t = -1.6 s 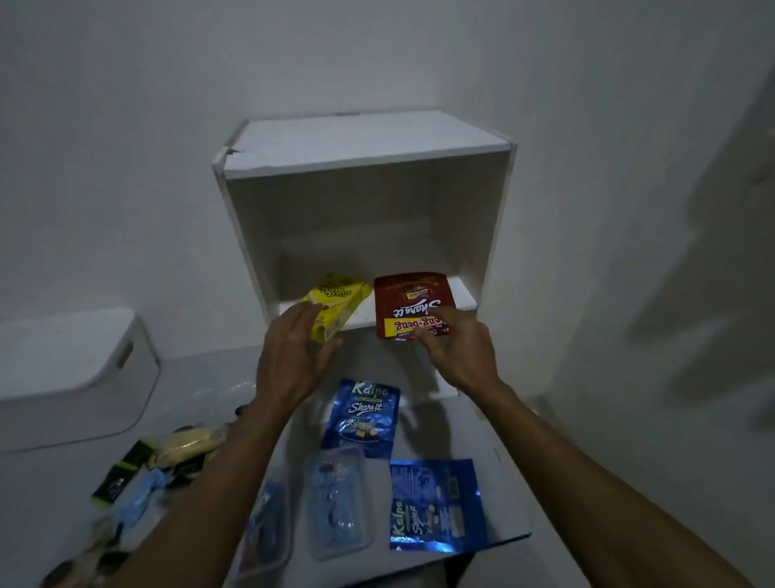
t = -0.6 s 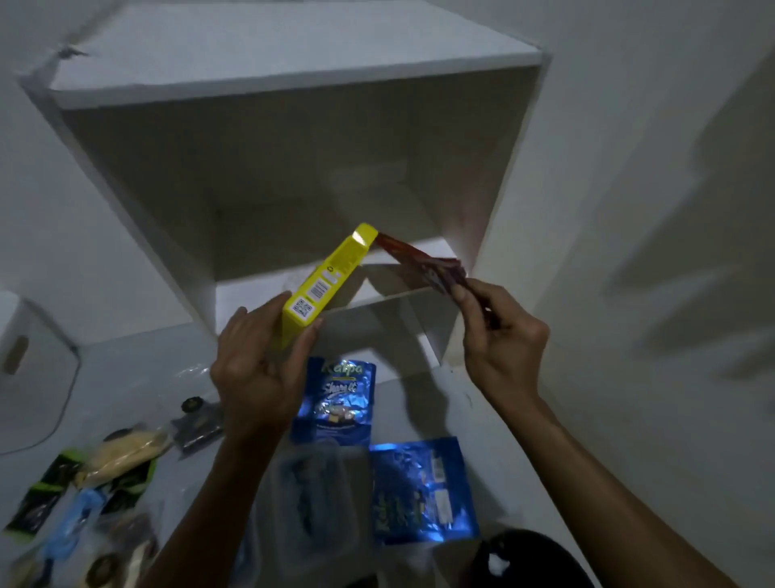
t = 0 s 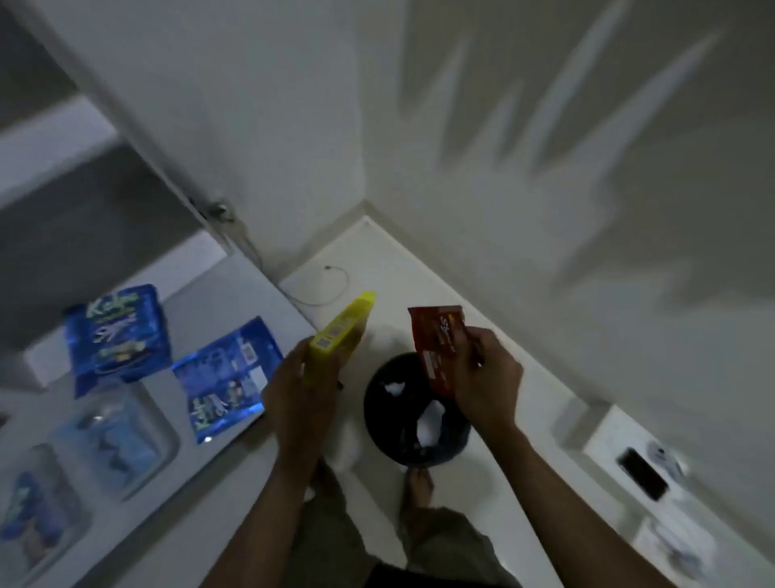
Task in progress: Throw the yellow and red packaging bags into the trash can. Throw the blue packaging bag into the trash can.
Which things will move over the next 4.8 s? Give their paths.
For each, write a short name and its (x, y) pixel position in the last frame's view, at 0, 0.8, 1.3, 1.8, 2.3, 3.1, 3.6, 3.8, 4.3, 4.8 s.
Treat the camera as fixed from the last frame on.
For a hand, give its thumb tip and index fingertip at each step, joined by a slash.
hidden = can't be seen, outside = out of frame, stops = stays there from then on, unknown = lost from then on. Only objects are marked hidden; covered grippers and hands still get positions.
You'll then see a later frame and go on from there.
yellow snack box: (343, 325) (401, 398) (394, 405) stops
red snack pouch: (438, 344) (425, 414) (426, 414) (426, 414) (427, 414) (427, 414) (427, 414) (427, 414) hidden hidden
blue Kalpa pouch: (117, 336) (117, 336) (117, 336) (117, 336) (118, 334) (123, 312) (313, 349) (380, 378) (410, 388) hidden
blue Kalpa pouch: (230, 378) (230, 378) (230, 378) (230, 378) (225, 376) (235, 327) (434, 349) (466, 390) (456, 398) hidden
left hand: (323, 342)/(328, 346) (415, 390)/(394, 382) (304, 388)/(300, 390) (86, 350)/(76, 353) (96, 335)/(68, 350) (80, 310)/(77, 314) (292, 341)/(289, 342) (365, 372)/(360, 371) (407, 389)/(399, 391) (410, 377)/(395, 377)
right hand: (464, 333)/(457, 333) (453, 389)/(456, 389) (369, 350)/(371, 342) (257, 338)/(268, 325) (239, 338)/(261, 313) (263, 288)/(271, 303) (470, 324)/(467, 336) (498, 366)/(493, 383) (470, 391)/(471, 397) (462, 371)/(469, 367)

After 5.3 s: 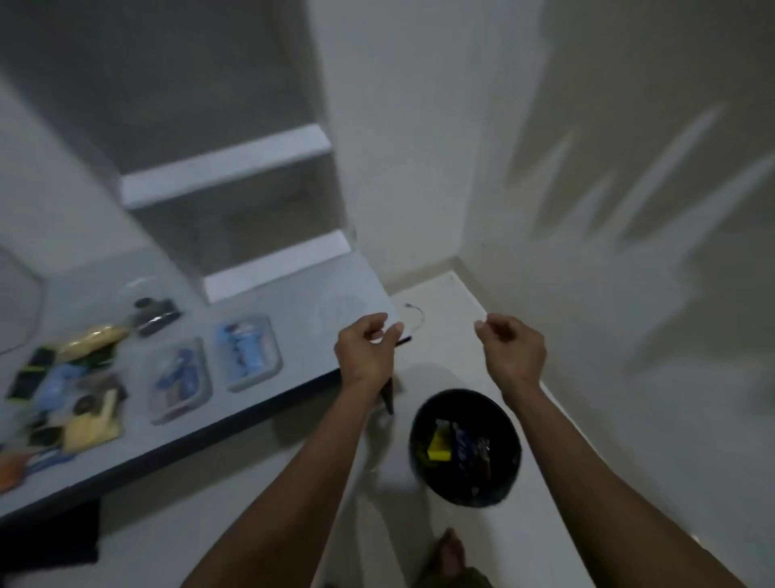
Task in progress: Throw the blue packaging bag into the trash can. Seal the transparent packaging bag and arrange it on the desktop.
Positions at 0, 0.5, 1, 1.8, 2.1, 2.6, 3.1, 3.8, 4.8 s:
clear zip bag of thin pale sticks: (92, 419) (92, 419) (92, 419) (179, 397) (168, 392) (83, 349) (49, 344) (48, 349) (38, 341)
left hand: (403, 328)/(390, 321) (200, 400)/(191, 394) (100, 426)/(91, 425) (140, 358)/(140, 356) (124, 354)/(125, 356) (26, 326)/(34, 326) outside outside outside
right hand: (481, 331)/(488, 327) (289, 367)/(301, 352) (160, 390)/(174, 375) (165, 350)/(176, 336) (149, 351)/(156, 342) (34, 321)/(44, 323) (6, 310)/(12, 311) (4, 318)/(15, 317) outside

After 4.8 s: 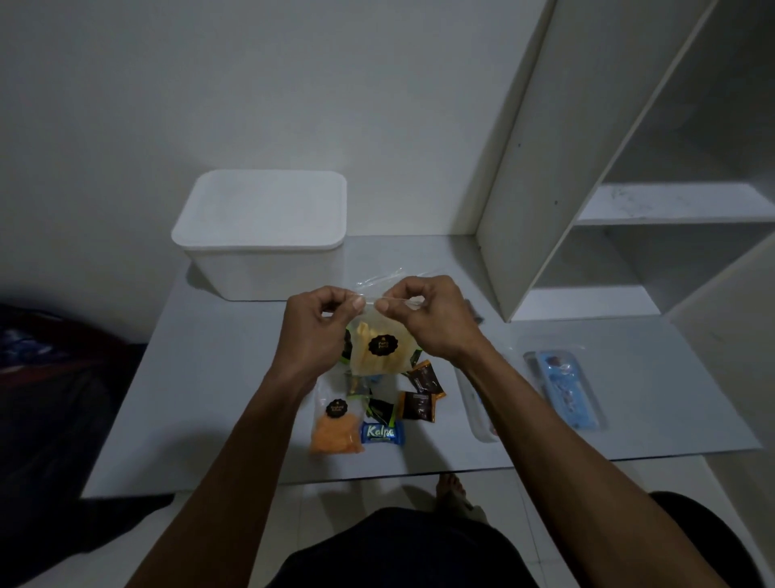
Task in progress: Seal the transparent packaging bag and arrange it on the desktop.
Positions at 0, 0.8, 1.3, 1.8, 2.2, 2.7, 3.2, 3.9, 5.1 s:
clear zip bag of thin pale sticks: (383, 342) (381, 321) (376, 327) (380, 323) (395, 329) (398, 316) (421, 261) (392, 216) (387, 214)
left hand: (359, 298)/(365, 299) (364, 280)/(371, 296) (368, 284)/(376, 300) (367, 271)/(357, 271) (373, 286)/(371, 278) (368, 275)/(370, 275) (400, 228)/(401, 230) (377, 200)/(377, 199) (354, 279)/(345, 281)
right hand: (377, 299)/(381, 304) (377, 285)/(376, 301) (381, 291)/(383, 306) (412, 298)/(411, 310) (412, 308)/(410, 317) (429, 288)/(427, 296) (450, 227)/(452, 236) (407, 205)/(411, 209) (402, 303)/(408, 296)

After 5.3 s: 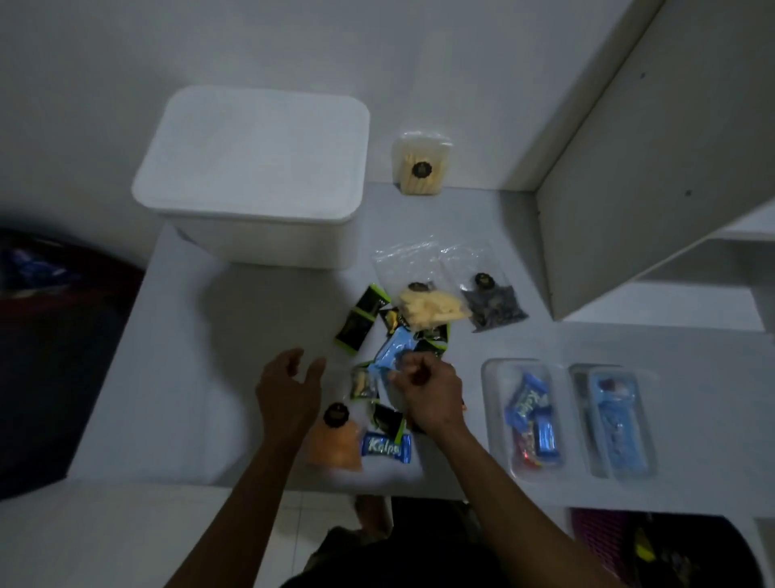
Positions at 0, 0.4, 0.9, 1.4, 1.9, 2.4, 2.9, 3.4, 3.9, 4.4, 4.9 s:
clear zip bag of orange snacks: (335, 430) (339, 428) (349, 380) (383, 310) (374, 295) (360, 309) (380, 311) (389, 300) (382, 293) (384, 298) (373, 301)
left hand: (322, 362)/(303, 356) (328, 410)/(307, 401) (331, 367)/(331, 372) (343, 232)/(345, 236) (342, 200)/(342, 216) (321, 206)/(322, 221) (352, 203)/(357, 214) (356, 189)/(354, 198) (340, 182)/(340, 186) (330, 185)/(339, 194) (335, 182)/(342, 193)
right hand: (391, 376)/(400, 365) (370, 411)/(372, 385) (371, 355)/(381, 335) (417, 254)/(426, 254) (358, 199)/(373, 204) (356, 204)/(371, 213) (399, 208)/(411, 214) (432, 195)/(440, 205) (439, 198)/(453, 203) (456, 194)/(472, 220) (425, 198)/(427, 221)

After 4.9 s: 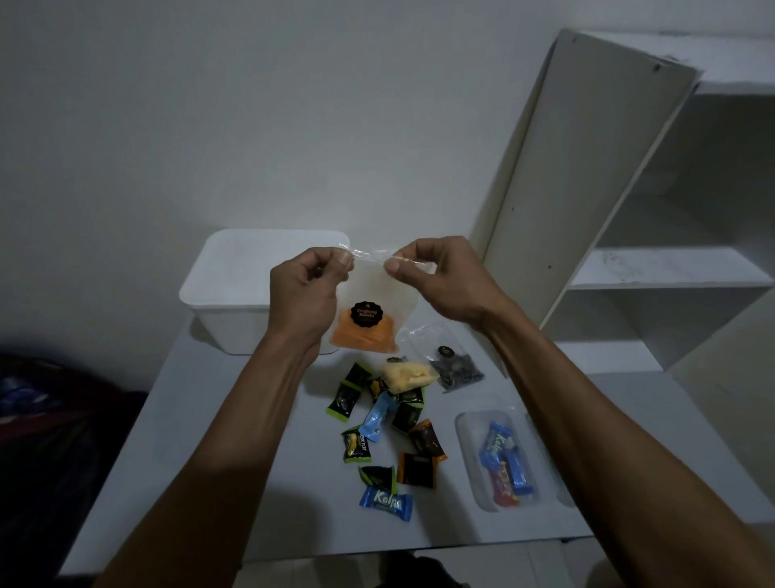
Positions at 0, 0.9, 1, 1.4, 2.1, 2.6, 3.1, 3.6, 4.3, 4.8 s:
clear zip bag of orange snacks: (369, 308) (364, 325) (362, 325) (341, 324) (339, 343) (354, 345) (383, 333) (413, 322) (443, 262) (442, 264)
left hand: (346, 255)/(350, 259) (350, 252)/(346, 276) (344, 263)/(348, 286) (331, 273)/(339, 286) (336, 318)/(341, 331) (341, 302)/(345, 317) (359, 286)/(359, 290) (389, 285)/(388, 282) (425, 255)/(426, 253) (426, 256)/(425, 256)
right hand: (390, 258)/(393, 270) (365, 273)/(374, 290) (361, 277)/(366, 296) (357, 291)/(360, 308) (353, 314)/(354, 329) (377, 323)/(377, 336) (435, 300)/(431, 304) (454, 289)/(452, 293) (465, 253)/(464, 258) (463, 258)/(462, 261)

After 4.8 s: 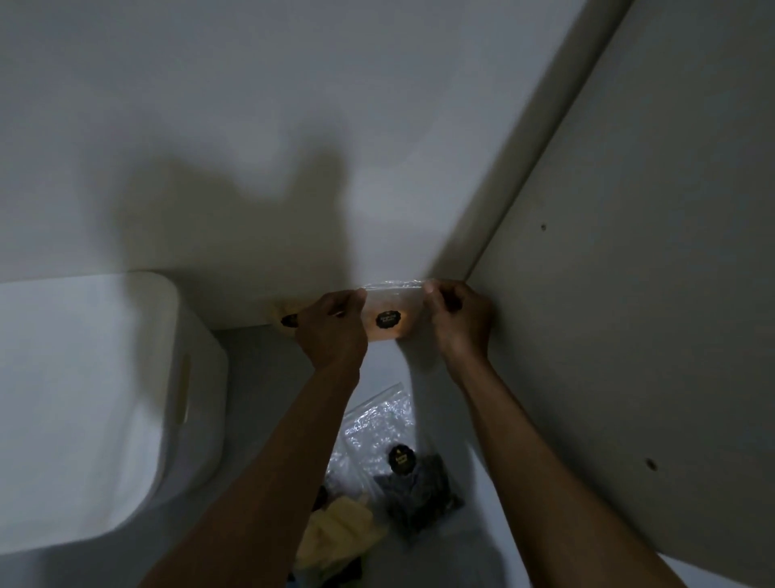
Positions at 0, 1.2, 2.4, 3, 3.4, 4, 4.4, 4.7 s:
clear zip bag of orange snacks: (390, 313) (383, 339) hidden hidden hidden hidden hidden hidden
clear zip bag of thick yellow sticks: (333, 519) (315, 523) hidden hidden hidden hidden hidden hidden
left hand: (360, 291)/(357, 292) (289, 567)/(292, 573) unknown
right hand: (430, 286)/(429, 292) (343, 557)/(347, 518) unknown

